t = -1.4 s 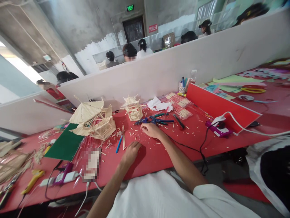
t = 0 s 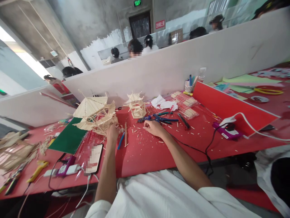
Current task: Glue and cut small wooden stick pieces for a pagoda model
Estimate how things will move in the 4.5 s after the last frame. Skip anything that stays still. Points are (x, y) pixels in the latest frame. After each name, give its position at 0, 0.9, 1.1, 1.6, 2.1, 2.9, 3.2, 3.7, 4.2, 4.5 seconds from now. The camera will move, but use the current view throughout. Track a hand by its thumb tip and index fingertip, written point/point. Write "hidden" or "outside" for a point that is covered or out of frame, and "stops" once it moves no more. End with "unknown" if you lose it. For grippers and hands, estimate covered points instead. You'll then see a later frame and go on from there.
blue-handled cutting pliers: (165, 120) (165, 120) (165, 120) (165, 120) (165, 120) (161, 118) (149, 119) (136, 123) stops
small wooden stick piece: hidden hidden (137, 124) (137, 124) (138, 124) (136, 123) (133, 121) (131, 120) stops
left hand: (118, 128)/(119, 124) (135, 132)/(138, 132) (137, 126)/(138, 126) (139, 126)/(137, 125) (140, 127)/(139, 127) (137, 124)/(135, 128) (134, 122)/(134, 126) (132, 121)/(132, 124) stops
right hand: (144, 128)/(144, 127) (141, 127)/(138, 128) (141, 127)/(137, 126) (139, 124)/(138, 124) (139, 124)/(139, 125) (160, 124)/(161, 116) (148, 117)/(144, 114) (137, 126)/(134, 123) stops

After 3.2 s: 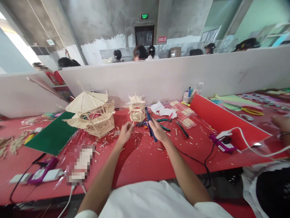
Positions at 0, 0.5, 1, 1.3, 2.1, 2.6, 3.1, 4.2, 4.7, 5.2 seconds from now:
blue-handled cutting pliers: (150, 123) (136, 126) (135, 126) stops
right hand: (150, 121)/(146, 118) (138, 129)/(133, 126) (137, 130)/(133, 125) (137, 130)/(133, 124) (136, 131)/(133, 125) (136, 131)/(132, 125) (136, 132)/(132, 126) stops

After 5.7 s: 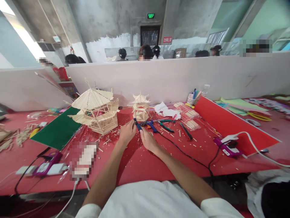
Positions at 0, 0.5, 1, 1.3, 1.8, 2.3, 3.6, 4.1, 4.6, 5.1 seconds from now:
blue-handled cutting pliers: (138, 126) (138, 126) (150, 120) (161, 121) (171, 127) stops
small wooden stick piece: hidden hidden (139, 123) (139, 123) (141, 126) (142, 127) stops
left hand: (134, 125)/(136, 125) (134, 123)/(135, 125) (139, 124)/(138, 130) (139, 124)/(138, 130) (141, 127)/(141, 131) (141, 129)/(143, 131) (141, 130)/(143, 131) (141, 130)/(143, 130) (141, 130)/(143, 129) (141, 131)/(143, 132)
right hand: (140, 131)/(138, 127) (140, 130)/(137, 127) (151, 125)/(150, 117) (159, 124)/(162, 118) (148, 125)/(147, 122) (143, 128)/(142, 128) (146, 128)/(145, 129) stops

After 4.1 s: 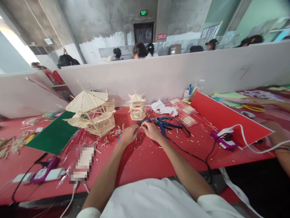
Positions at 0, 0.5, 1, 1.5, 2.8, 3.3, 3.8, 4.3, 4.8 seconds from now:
right hand: (143, 127)/(141, 128) (142, 127)/(142, 129) (143, 128)/(141, 129) (145, 127)/(143, 127) (142, 131)/(142, 132) (142, 134)/(142, 135) (142, 134)/(142, 134) (142, 126)/(141, 128) (142, 125)/(142, 127)

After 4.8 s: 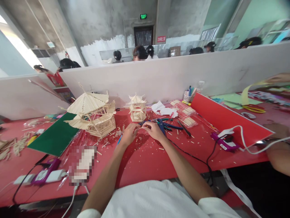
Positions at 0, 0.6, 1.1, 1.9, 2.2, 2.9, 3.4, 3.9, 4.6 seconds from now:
blue-handled cutting pliers: (168, 125) (168, 125) (168, 125) (168, 125) (168, 125) (168, 125) (168, 125) (175, 123) (178, 132)
left hand: (139, 129)/(140, 127) (137, 131)/(141, 129) (135, 132)/(141, 131) (133, 132)/(138, 129) (130, 127)/(131, 126) (139, 132)/(142, 132) (135, 131)/(137, 130) stops
right hand: (143, 127)/(142, 129) (143, 128)/(142, 129) (143, 130)/(141, 131) (142, 131)/(140, 132) (141, 131)/(141, 132) (142, 130)/(141, 131) (157, 127)/(157, 121) (163, 126)/(160, 118) (164, 126)/(159, 121)

